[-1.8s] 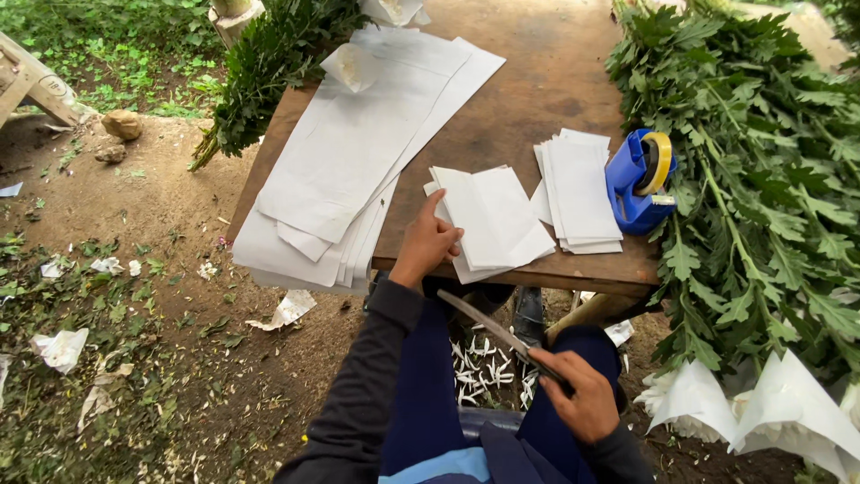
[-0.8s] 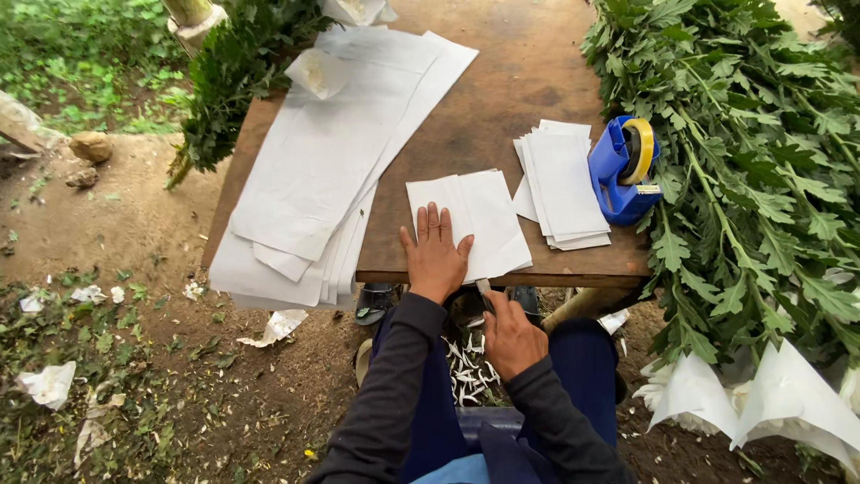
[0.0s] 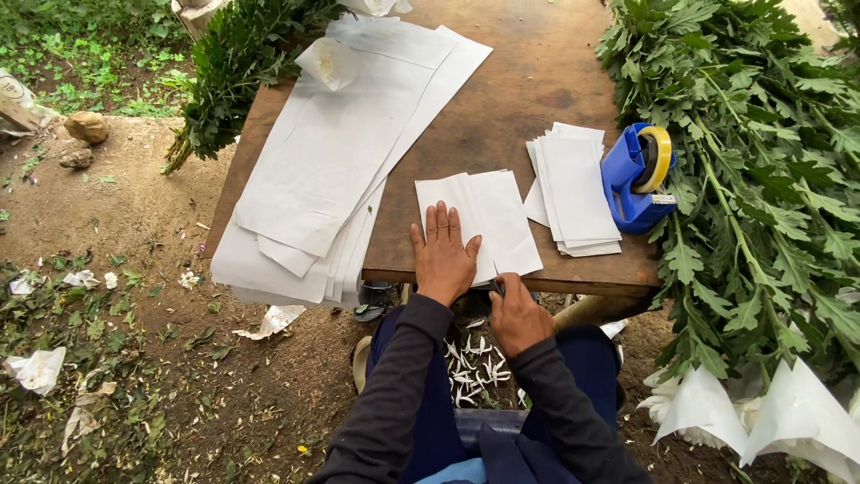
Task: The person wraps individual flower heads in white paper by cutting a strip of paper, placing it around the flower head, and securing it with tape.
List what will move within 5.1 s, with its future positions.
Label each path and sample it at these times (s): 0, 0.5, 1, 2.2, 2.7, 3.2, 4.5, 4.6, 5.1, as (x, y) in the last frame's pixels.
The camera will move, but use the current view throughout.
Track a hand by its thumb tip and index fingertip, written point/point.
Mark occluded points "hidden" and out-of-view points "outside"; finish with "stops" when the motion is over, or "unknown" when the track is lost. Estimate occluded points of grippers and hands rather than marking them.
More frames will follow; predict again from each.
long knife with dark handle: (499, 278) (509, 284) (499, 268) (493, 227) (515, 239) (517, 232) (505, 243) (487, 236) (687, 85)
folded white paper sheets: (480, 226) (487, 240) (488, 237) (482, 238) (484, 241) (485, 241) stops
white paper strip: hidden hidden hidden hidden hidden hidden (423, 262) (445, 279) (590, 164)
left hand: (480, 236)/(453, 211) (482, 220)/(459, 198) (484, 223)/(460, 199) (478, 223)/(460, 200) (478, 223)/(458, 199) (478, 223)/(458, 199) (416, 281)/(408, 272) (430, 302)/(416, 281) (503, 263)/(451, 233)
right hand: (493, 294)/(497, 281) (520, 324)/(529, 313) (502, 293)/(506, 282) (501, 267)/(504, 251) (533, 281)/(533, 262) (537, 274)/(535, 256) (507, 280)/(500, 288) (496, 285)/(495, 312) (615, 177)/(624, 176)

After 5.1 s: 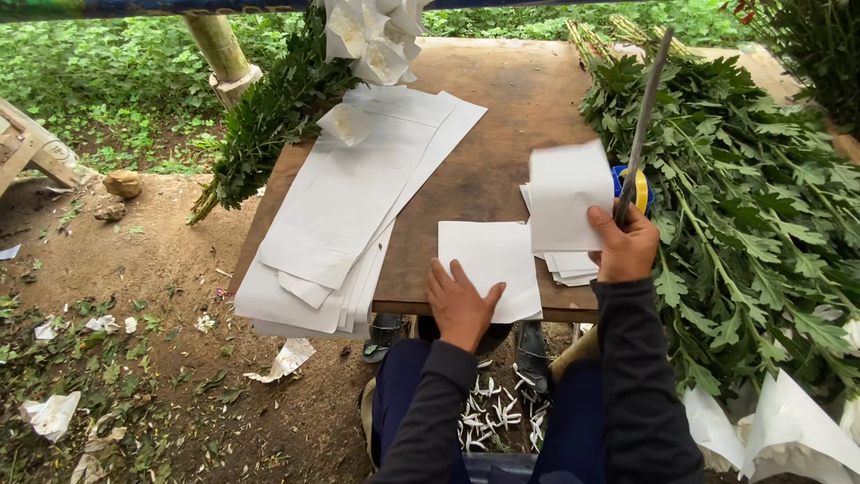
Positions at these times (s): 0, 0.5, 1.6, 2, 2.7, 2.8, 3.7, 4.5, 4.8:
long knife with dark handle: (644, 128) (587, 231) (521, 205) (511, 222) (535, 292) (532, 303) (517, 348) (519, 258) (509, 247)
folded white paper sheets: (489, 269) (490, 268) (441, 267) (458, 272) (463, 268) (461, 266) (458, 264) (456, 279) (457, 274)
white paper strip: (571, 196) (561, 220) stops
left hand: (501, 289)/(452, 263) (489, 288)/(436, 242) (424, 197)/(416, 198) (414, 284)/(415, 267) (453, 255)/(434, 252) (456, 251)/(438, 255) (472, 252)/(456, 222) (473, 256)/(436, 238) (465, 268)/(458, 242)
right hand: (593, 207)/(601, 205) (574, 250)/(583, 250) (502, 273)/(520, 272) (526, 273)/(534, 280) (556, 343)/(552, 309) (551, 341)/(541, 309) (551, 409)/(549, 373) (496, 298)/(507, 301) (501, 294)/(511, 301)

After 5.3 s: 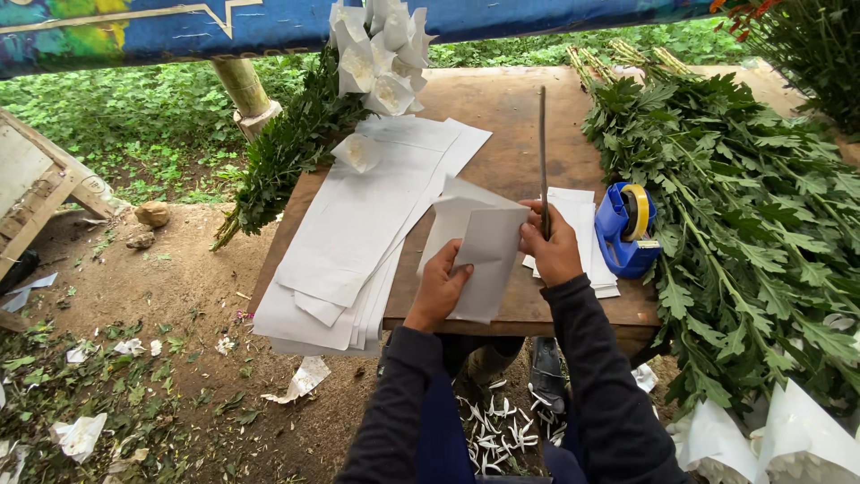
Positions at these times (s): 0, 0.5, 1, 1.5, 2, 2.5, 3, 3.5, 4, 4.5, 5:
long knife with dark handle: (543, 164) (539, 189) (526, 221) (531, 202) (546, 306) (525, 360) (531, 330) (530, 325) (551, 332) (536, 326) (536, 336)
folded white paper sheets: (477, 249) (481, 252) (487, 250) (476, 255) (475, 277) (479, 275) (472, 274) (471, 276) (469, 278) (474, 285) (474, 299)
left hand: (471, 266)/(480, 249) (486, 278)/(480, 251) (493, 270)/(484, 257) (478, 255)/(452, 209) (479, 275)/(480, 264) (489, 283)/(491, 260) (485, 273)/(468, 238) (511, 285)/(494, 262) (508, 286)/(490, 258) (512, 298)/(497, 273) (511, 295)/(491, 266)
right hand: (525, 225)/(521, 204) (525, 245)/(526, 223) (518, 272)/(519, 253) (509, 263)/(514, 255) (556, 338)/(567, 308) (551, 414)/(541, 378) (540, 369)/(531, 338) (544, 364)/(532, 334) (582, 379)/(568, 347) (542, 356)/(536, 331) (549, 366)/(542, 342)

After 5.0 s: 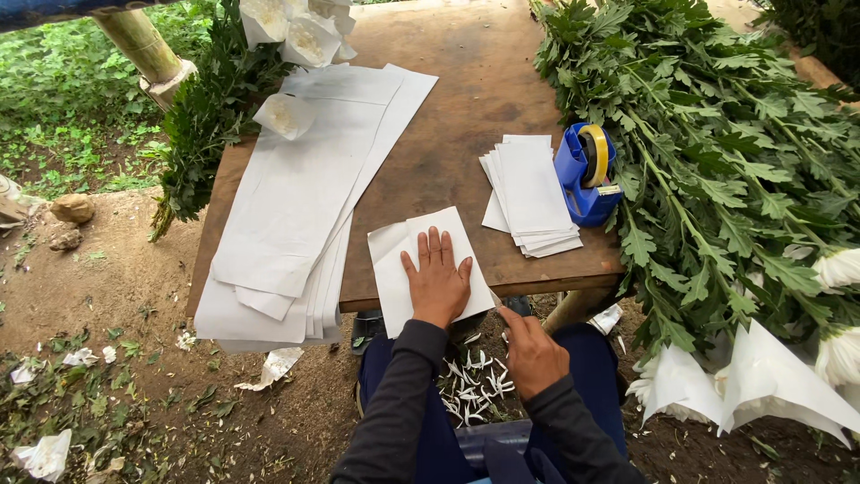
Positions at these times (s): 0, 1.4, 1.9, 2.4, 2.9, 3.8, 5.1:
long knife with dark handle: (496, 301) (487, 278) (501, 263) (470, 236) (507, 251) (604, 124) (531, 217)
left hand: (468, 260)/(444, 231) (461, 244)/(439, 223) (460, 245)/(440, 224) (462, 245)/(441, 225) (447, 246)/(414, 231) (499, 329)/(477, 264) (378, 250)/(386, 240)
right hand: (512, 330)/(502, 307) (497, 304)/(499, 297) (527, 301)/(533, 295) (484, 260)/(492, 257) (502, 297)/(523, 286) (555, 199)/(565, 186) (472, 245)/(472, 219)

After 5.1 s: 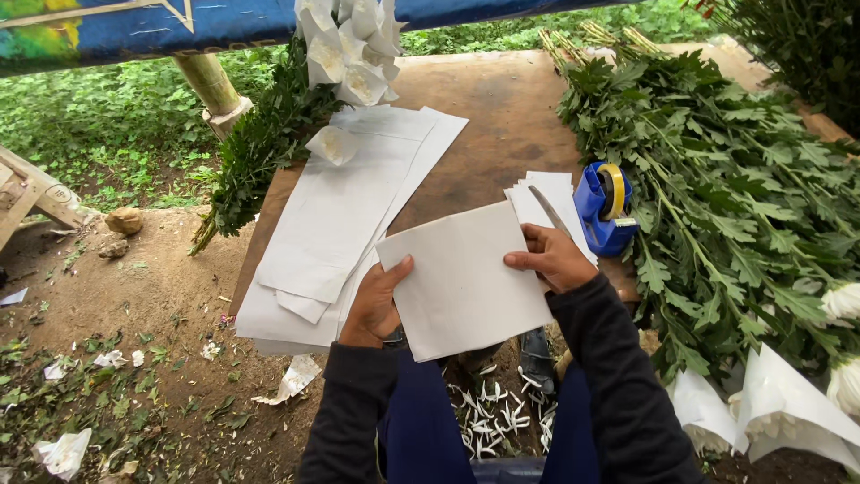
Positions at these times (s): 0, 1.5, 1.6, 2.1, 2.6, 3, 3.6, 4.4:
folded white paper sheets: (465, 280) (455, 320) (447, 323) (457, 318) (465, 282) (468, 292) stops
left hand: (414, 257)/(421, 250) (388, 347)/(400, 337) (402, 355)/(419, 345) (429, 336)/(430, 318) (421, 280)/(419, 282) (420, 275)/(426, 272) (427, 279)/(440, 273) (419, 278)/(430, 276)
right hand: (497, 259)/(498, 237) (498, 343)/(500, 342) (485, 355)/(481, 357) (501, 317)/(496, 294) (505, 270)/(504, 262) (505, 262)/(506, 263) (515, 280)/(500, 277) (519, 280)/(504, 280)

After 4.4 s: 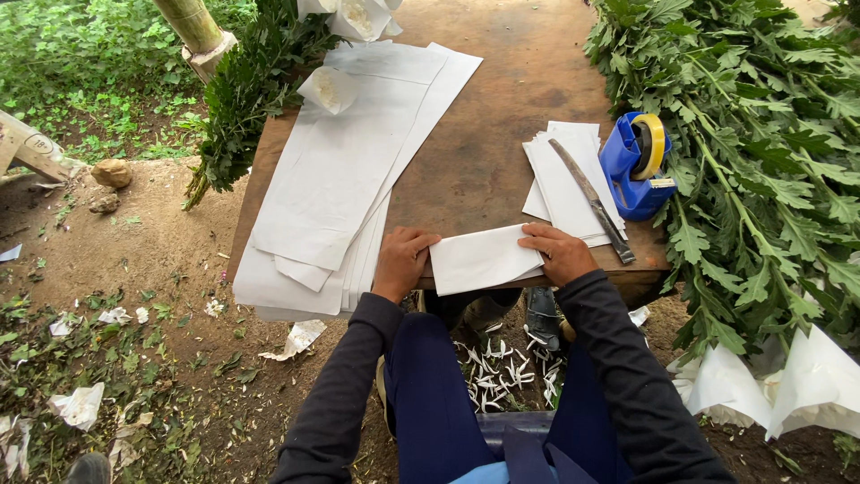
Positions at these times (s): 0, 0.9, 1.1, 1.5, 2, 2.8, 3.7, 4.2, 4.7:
long knife with dark handle: (591, 199) (591, 199) (591, 199) (591, 199) (589, 190) (549, 324) (519, 291) (525, 287) (518, 275)
folded white paper sheets: (486, 258) (488, 253) (487, 255) (482, 258) (476, 240) (463, 237) stops
left hand: (427, 243)/(439, 241) (491, 276)/(489, 243) (489, 271)/(485, 233) (459, 266)/(432, 235) (444, 227)/(430, 215) (452, 235)/(445, 219) (477, 216)/(452, 197) (497, 238)/(472, 216) (496, 239)/(470, 217)
right hand: (536, 246)/(519, 245) (445, 265)/(452, 238) (462, 260)/(471, 230) (505, 252)/(523, 223) (597, 232)/(607, 211) (577, 381)/(571, 347) (522, 317)/(515, 291) (539, 319)/(526, 295) (515, 291)/(514, 272)

